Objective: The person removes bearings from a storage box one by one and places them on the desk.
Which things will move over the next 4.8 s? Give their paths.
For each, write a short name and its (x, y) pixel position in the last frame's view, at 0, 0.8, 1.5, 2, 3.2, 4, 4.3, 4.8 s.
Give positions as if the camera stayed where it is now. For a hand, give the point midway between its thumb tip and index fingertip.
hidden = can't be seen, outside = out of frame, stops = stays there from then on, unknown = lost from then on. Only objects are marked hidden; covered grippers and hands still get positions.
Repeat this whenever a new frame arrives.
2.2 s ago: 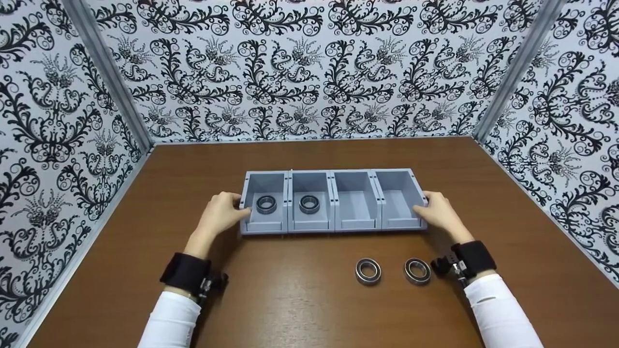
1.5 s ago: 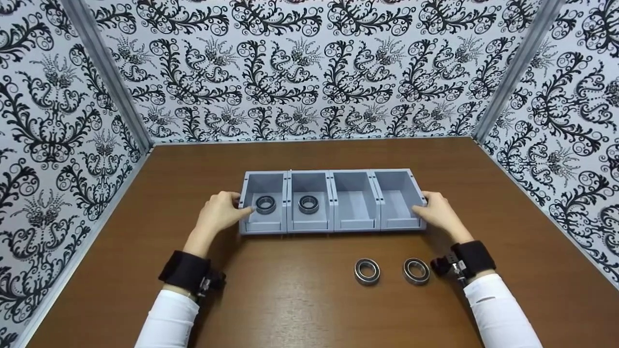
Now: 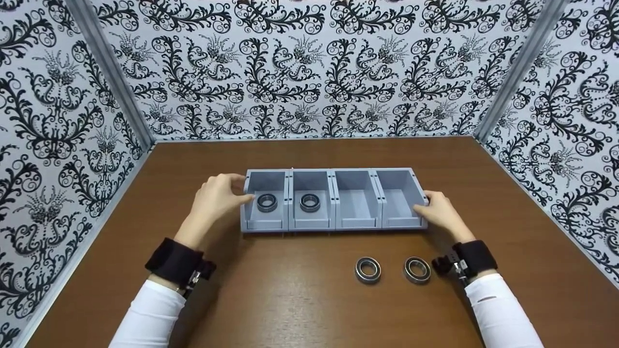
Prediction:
left hand: (251, 190) (271, 185) (295, 187) (309, 190) (322, 203) (321, 204) (320, 205) (317, 207)

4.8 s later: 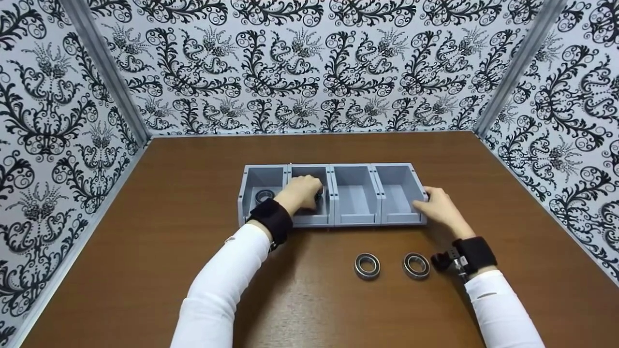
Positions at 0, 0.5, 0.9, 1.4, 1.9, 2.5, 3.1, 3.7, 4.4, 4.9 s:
black and steel ball bearing: (313, 198) (314, 198) (314, 197) (315, 197) (316, 196) (315, 194) (316, 190) (316, 186) (316, 181) (317, 179)
left hand: (316, 203) (315, 204) (316, 204) (316, 204) (317, 204) (317, 201) (318, 198) (318, 194) (318, 190) (318, 188)

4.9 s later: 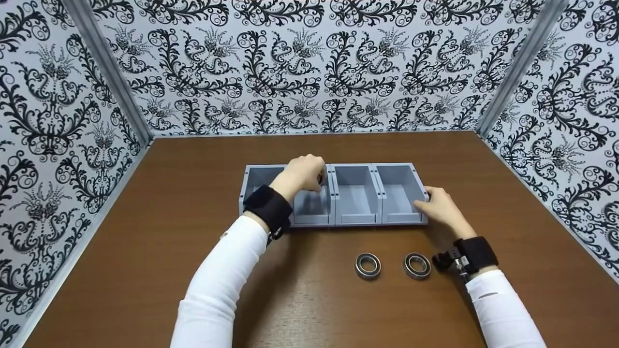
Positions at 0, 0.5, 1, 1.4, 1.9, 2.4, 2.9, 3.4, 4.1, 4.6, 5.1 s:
black and steel ball bearing: (317, 179) (318, 178) (317, 180) (318, 184) (319, 189) (318, 195) (318, 201) (317, 210) (319, 222) (317, 230) (318, 239)
left hand: (319, 188) (320, 187) (319, 190) (321, 193) (322, 197) (325, 202) (325, 208) (324, 216) (324, 228) (325, 237) (325, 245)

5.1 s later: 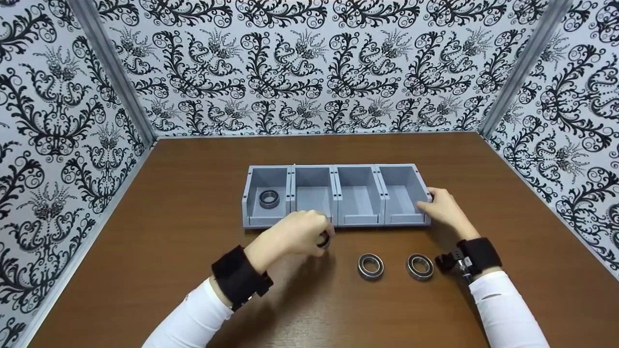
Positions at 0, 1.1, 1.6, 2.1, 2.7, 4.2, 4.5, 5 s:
black and steel ball bearing: (321, 240) (320, 258) (320, 261) (320, 263) stops
left hand: (328, 246) (325, 265) (323, 268) stops

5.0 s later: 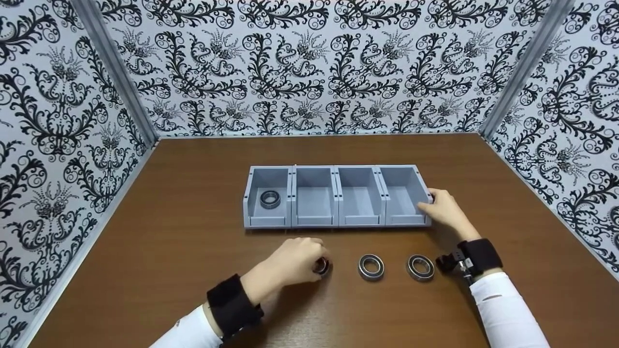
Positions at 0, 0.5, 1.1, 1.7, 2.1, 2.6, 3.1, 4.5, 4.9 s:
left hand: (324, 270) (319, 265) (313, 249) (302, 234) (296, 224) (292, 212) (289, 205) (279, 196) (279, 197)

